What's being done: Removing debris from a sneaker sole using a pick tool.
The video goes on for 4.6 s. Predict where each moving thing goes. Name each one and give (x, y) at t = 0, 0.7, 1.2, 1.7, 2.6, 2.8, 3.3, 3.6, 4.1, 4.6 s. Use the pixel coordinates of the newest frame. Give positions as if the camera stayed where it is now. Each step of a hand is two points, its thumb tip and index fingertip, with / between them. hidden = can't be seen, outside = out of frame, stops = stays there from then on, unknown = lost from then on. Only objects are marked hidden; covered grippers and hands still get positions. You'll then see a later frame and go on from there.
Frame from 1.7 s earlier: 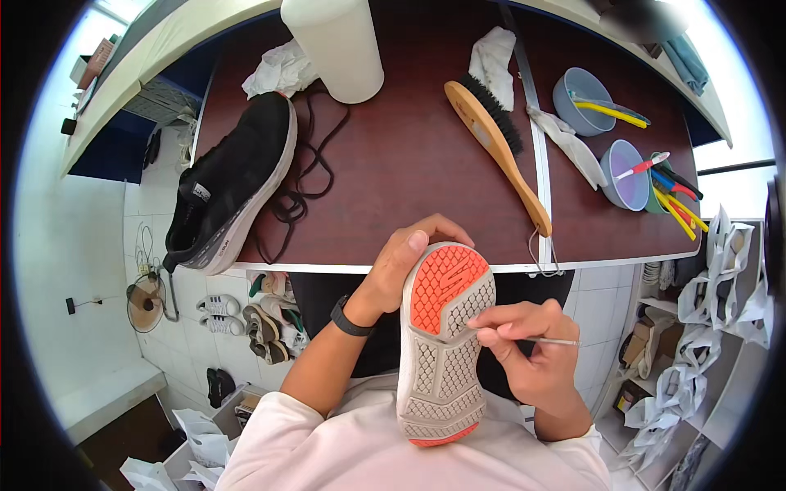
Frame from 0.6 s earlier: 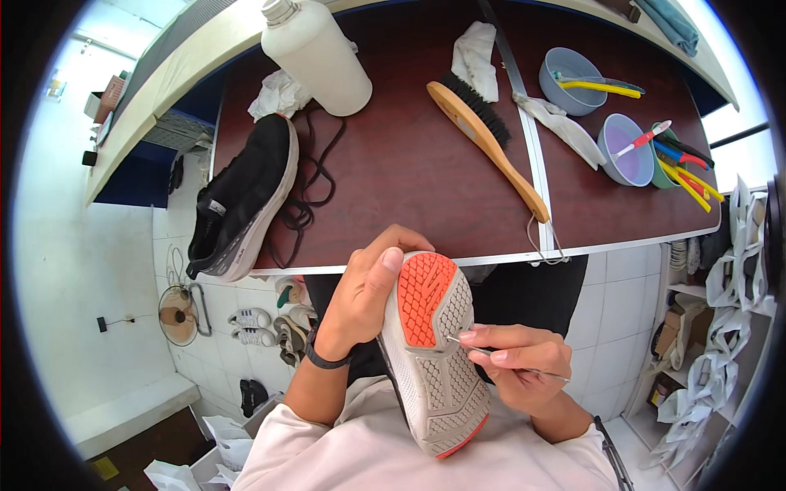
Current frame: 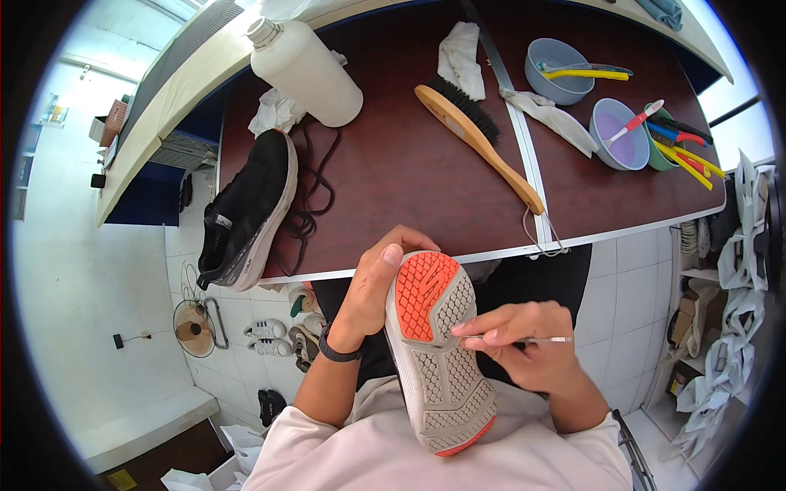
sneaker with grey and orange sole: (438, 354) (438, 356) (435, 353) (432, 354) (430, 356) (426, 361) (424, 364) (427, 366) stops
thin metal pick tool: (513, 340) (485, 266) (511, 300) (505, 332) (522, 339) (508, 355) (483, 387) (478, 394) (514, 342) (507, 360)
left hand: (391, 241)/(433, 253) (392, 245)/(434, 254) (383, 245)/(427, 253) (376, 246)/(423, 254) (376, 252)/(418, 256) (369, 264)/(421, 259) (367, 265)/(421, 257) (373, 272)/(427, 261) (381, 277)/(436, 263) (381, 278)/(433, 264)
right hand: (478, 338)/(493, 335) (463, 317)/(473, 296) (473, 332)/(491, 312) (464, 345)/(479, 336) (480, 334)/(504, 327) (461, 356)/(491, 347) (442, 380)/(465, 376) (440, 376)/(466, 384) (475, 350)/(508, 336) (458, 362)/(493, 355)

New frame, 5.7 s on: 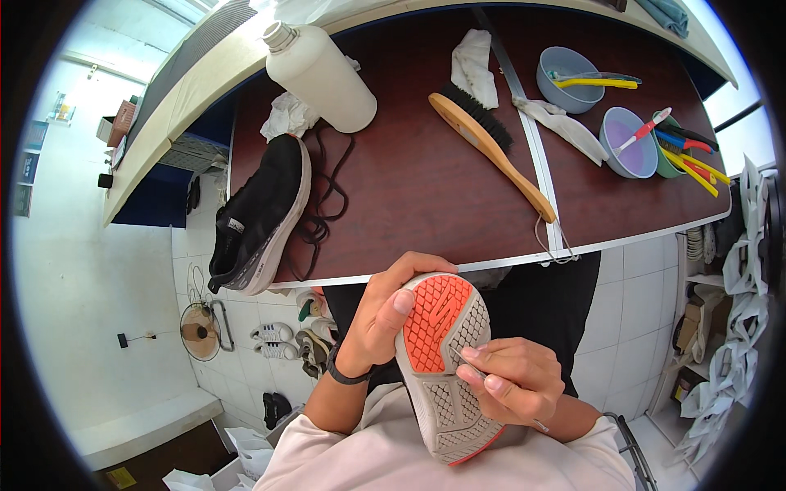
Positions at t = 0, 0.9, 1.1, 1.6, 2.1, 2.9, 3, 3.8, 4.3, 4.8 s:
thin metal pick tool: (502, 392) (523, 367) (544, 354) (544, 330) (552, 342) (511, 354) (512, 358) (491, 369) (505, 316) (508, 284)
left hand: (407, 295)/(445, 268) (387, 285)/(441, 266) (386, 271)/(433, 260) (376, 269)/(422, 264) (382, 280)/(430, 266) (384, 285)/(433, 268) (385, 284)/(433, 268) (387, 275)/(437, 264) (400, 271)/(444, 268) (409, 264)/(450, 266)
right hand: (450, 375)/(490, 380) (475, 372)/(511, 360) (503, 353)/(538, 347) (520, 332)/(534, 321) (553, 339)/(515, 345) (467, 357)/(484, 351) (467, 361)/(486, 356) (455, 363)/(478, 362) (465, 333)/(485, 323) (476, 308)/(501, 285)

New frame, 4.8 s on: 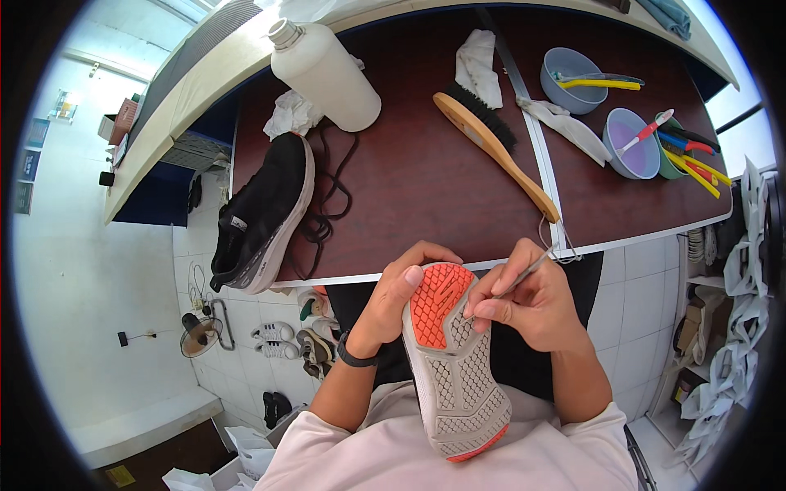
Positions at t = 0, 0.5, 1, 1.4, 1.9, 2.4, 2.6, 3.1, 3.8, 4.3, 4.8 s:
thin metal pick tool: (513, 284) (510, 299) (506, 297) (520, 324) (519, 325) (515, 336) (518, 336) (505, 350) (516, 331) (505, 350) (517, 344)
right hand: (481, 307)/(506, 284) (476, 326)/(496, 307) (474, 314)/(499, 297) (474, 330)/(504, 317) (472, 325)/(504, 314) (467, 329)/(501, 325) (468, 331)/(503, 324) (463, 340)/(501, 339) (474, 329)/(505, 322) (457, 338)/(495, 333) (471, 340)/(512, 334)

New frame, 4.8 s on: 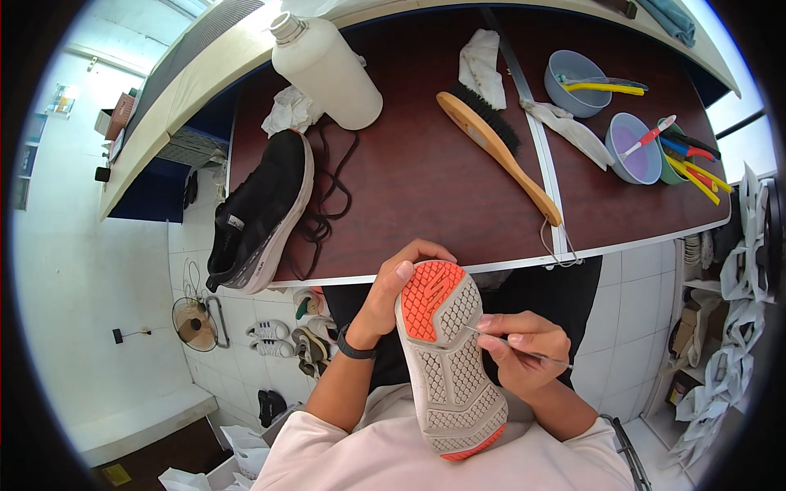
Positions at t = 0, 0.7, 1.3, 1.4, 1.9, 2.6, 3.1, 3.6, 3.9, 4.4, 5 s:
thin metal pick tool: (518, 347) (510, 329) (512, 335) (511, 331) (510, 319) (494, 356) (510, 341) (514, 330) (511, 322) (497, 290) (526, 315)
right hand: (472, 344)/(513, 337) (462, 329)/(498, 319) (466, 329)/(502, 325) (466, 326)/(500, 321) (468, 319)/(502, 316) (451, 334)/(488, 341) (470, 328)/(505, 328) (475, 319)/(509, 320) (471, 319)/(503, 313) (456, 310)/(482, 298) (484, 311)/(519, 307)

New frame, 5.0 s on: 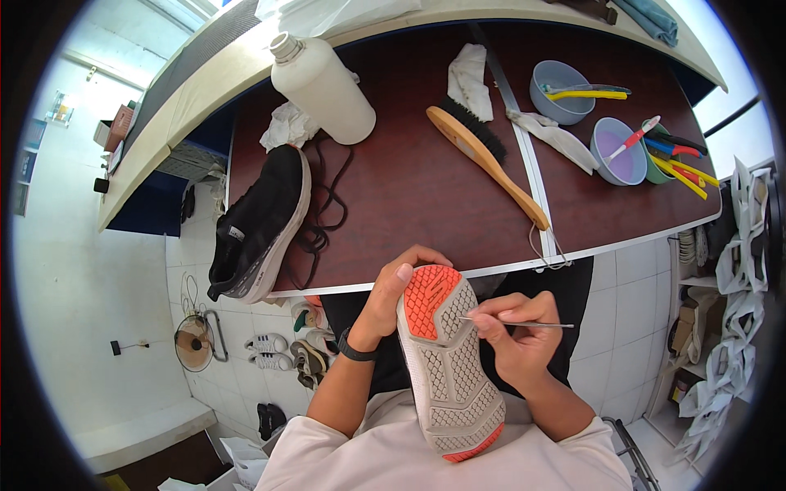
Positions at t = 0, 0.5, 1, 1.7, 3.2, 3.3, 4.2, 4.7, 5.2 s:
sneaker with grey and orange sole: (445, 361) (454, 318) (442, 291) (431, 328) (432, 365) (430, 358) (436, 352) stops
thin metal pick tool: (517, 323) (521, 305) (488, 305) (498, 281) (491, 350) (490, 354) (498, 349) (489, 360) (494, 328)
left hand: (405, 263)/(445, 267) (428, 261)/(458, 264) (447, 297)/(445, 260) (447, 363)/(429, 271) (414, 415)/(420, 317) (415, 413)/(422, 311) (417, 412)/(419, 305) stops
right hand: (477, 321)/(510, 316) (502, 302)/(489, 293) (494, 313)/(485, 297) (487, 297)/(476, 272) (458, 361)/(477, 349) (458, 360)/(479, 350) (469, 355)/(484, 349) (463, 360)/(476, 358) (466, 343)/(485, 336)

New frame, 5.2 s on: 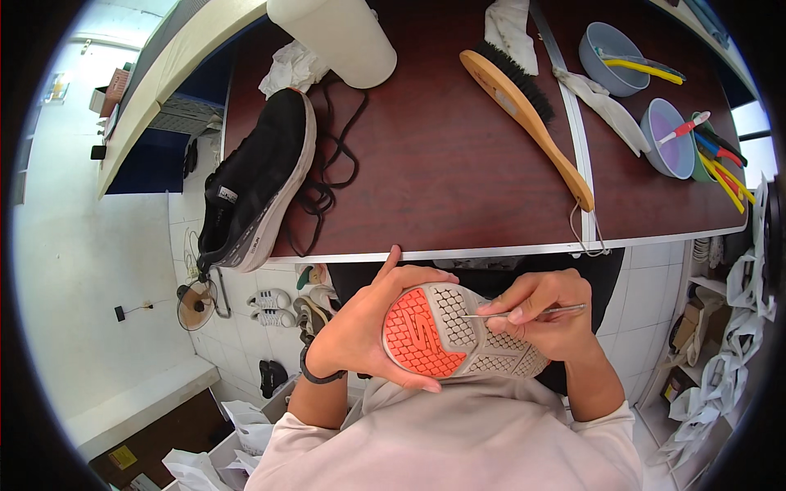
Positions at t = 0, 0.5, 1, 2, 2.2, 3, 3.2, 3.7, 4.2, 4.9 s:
sneaker with grey and orange sole: (462, 333) (462, 329) (464, 327) (464, 328) (466, 333) (466, 337) (469, 337) (473, 344) (468, 343) (466, 343)
thin metal pick tool: (524, 312) (528, 318) (527, 327) (527, 327) (526, 328) (529, 329) (531, 338) (530, 305) (529, 330) (533, 334)
left hand: (432, 397)/(441, 275) (433, 395)/(443, 272) (436, 393)/(440, 271) (440, 393)/(439, 275) (443, 396)/(440, 278) (443, 401)/(443, 282) (446, 402)/(445, 282) (447, 407)/(451, 287) (441, 408)/(447, 285) (440, 406)/(447, 286)
right hand: (491, 325)/(514, 321) (496, 327)/(521, 324) (487, 333)/(508, 331) (485, 332)/(507, 333) (486, 335)/(508, 336) (486, 336)/(510, 337) (487, 337)/(511, 341) (494, 333)/(524, 317) (494, 344)/(520, 339) (500, 343)/(525, 338)

